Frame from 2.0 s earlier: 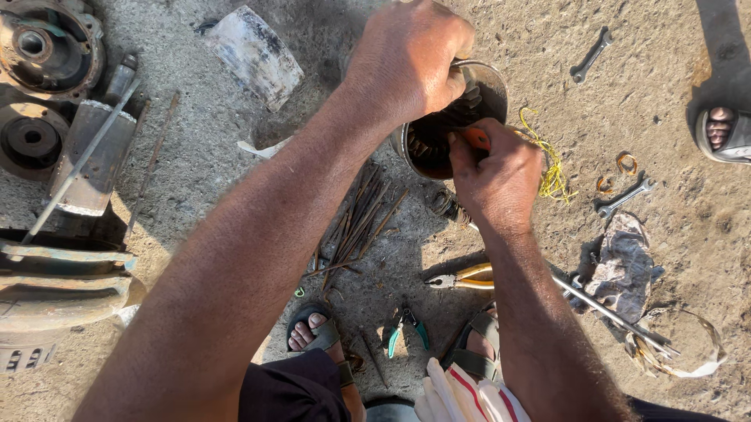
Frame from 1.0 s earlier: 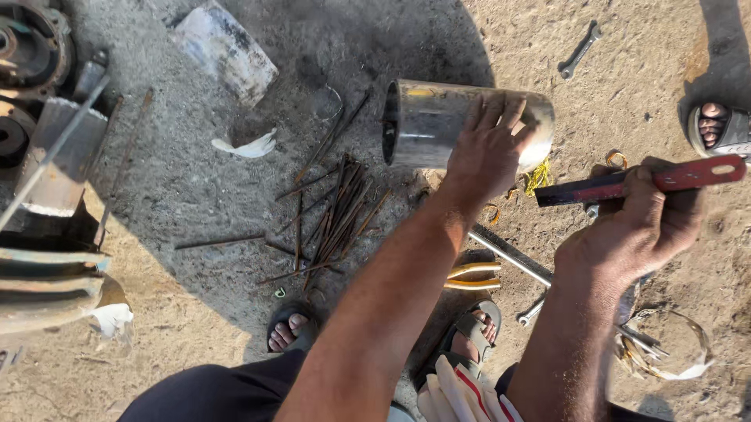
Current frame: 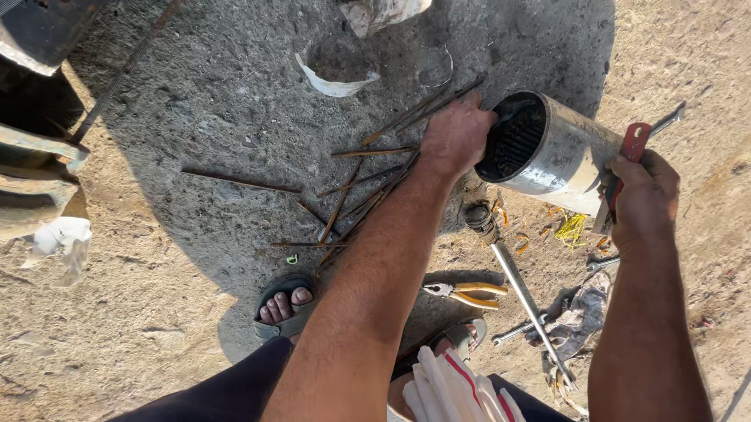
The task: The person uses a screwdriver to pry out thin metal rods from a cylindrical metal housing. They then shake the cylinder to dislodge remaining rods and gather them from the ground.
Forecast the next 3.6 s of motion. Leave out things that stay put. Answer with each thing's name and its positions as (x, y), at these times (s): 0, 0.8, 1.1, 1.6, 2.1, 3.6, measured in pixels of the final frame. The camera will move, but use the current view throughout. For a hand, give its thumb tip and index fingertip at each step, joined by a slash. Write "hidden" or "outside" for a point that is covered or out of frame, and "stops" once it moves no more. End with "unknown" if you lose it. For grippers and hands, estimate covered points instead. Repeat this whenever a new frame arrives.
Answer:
cylindrical metal housing: (554, 152) (558, 150) (552, 152) (554, 154) (589, 155) (566, 175)
red flat blade tool: (623, 173) (617, 171) (617, 175) (619, 172) (593, 169) (586, 168)
bundle of thin rods: (370, 199) (370, 199) (370, 199) (370, 199) (370, 199) (322, 124)
left hand: (475, 135)/(490, 126) (482, 172)/(491, 127) (485, 163)/(503, 136) (467, 118)/(461, 115) (400, 104)/(399, 62) (347, 149)/(346, 102)

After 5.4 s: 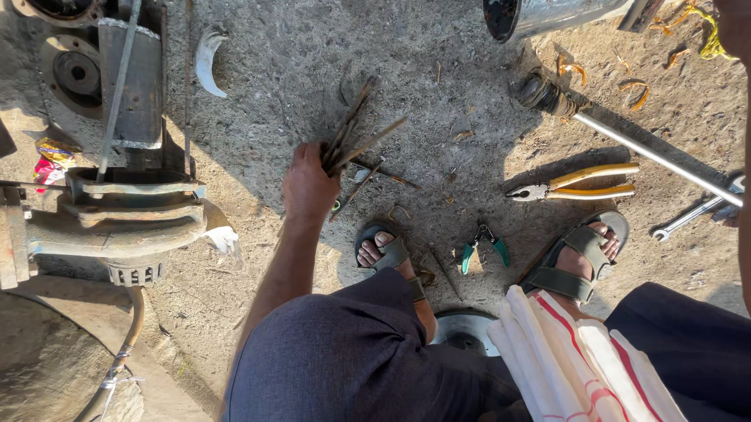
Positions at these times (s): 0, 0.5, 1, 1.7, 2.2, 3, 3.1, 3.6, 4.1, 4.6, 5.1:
red flat blade tool: hidden hidden (586, 83) (487, 202) stops
bundle of thin rods: (334, 152) (363, 201) (377, 165) (378, 158) (334, 141) (362, 106) (381, 120) (353, 146) (330, 134) (262, 107) (242, 119)
single thin dark rod: (446, 273) (446, 273) (446, 273) (426, 219) (402, 152) hidden hidden hidden hidden hidden hidden
left hand: (336, 169)/(324, 150) (363, 198)/(358, 187) (377, 182)/(372, 167) (378, 189)/(369, 177) (346, 153)/(348, 135) (378, 142)/(362, 106) (385, 151)/(371, 115) (371, 163)/(358, 131) (324, 145)/(303, 119) (254, 144)/(246, 133) (253, 148)/(198, 111)

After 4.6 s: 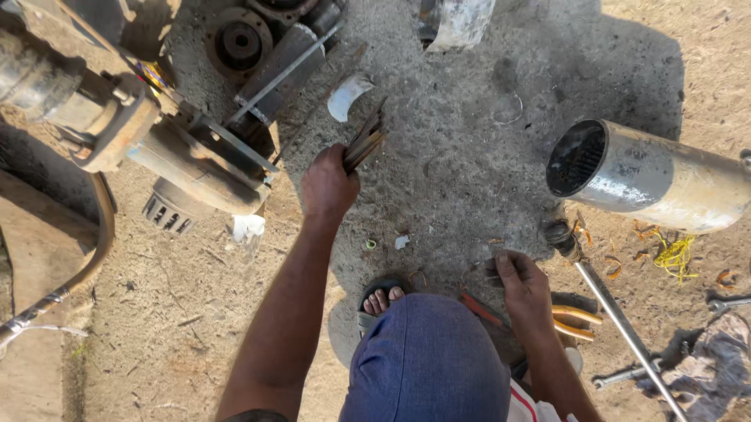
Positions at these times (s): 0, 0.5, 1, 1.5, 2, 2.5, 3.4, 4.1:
cylindrical metal housing: (648, 176) (648, 176) (648, 176) (648, 176) (655, 193) (660, 183) (635, 190) (577, 206)
bundle of thin rods: (361, 147) (343, 146) stops
green-handled cutters: (485, 346) (485, 346) (485, 346) (459, 265) (449, 325) (443, 315) stops
yellow-handled pliers: (571, 321) (571, 321) (571, 321) (554, 325) stops
left hand: (347, 170)/(345, 158) (344, 171)/(329, 124) (467, 339)/(502, 320) (445, 285)/(462, 261) (443, 329)/(460, 311) (428, 325)/(440, 305) (431, 318)/(437, 301) (399, 313)/(397, 296)
right hand: (503, 259)/(494, 259) (623, 298)/(626, 300) (530, 323)/(540, 320) (556, 334)/(577, 319) (725, 232)/(749, 235) outside/(745, 181) (703, 219)/(727, 216) (555, 289)/(577, 261)

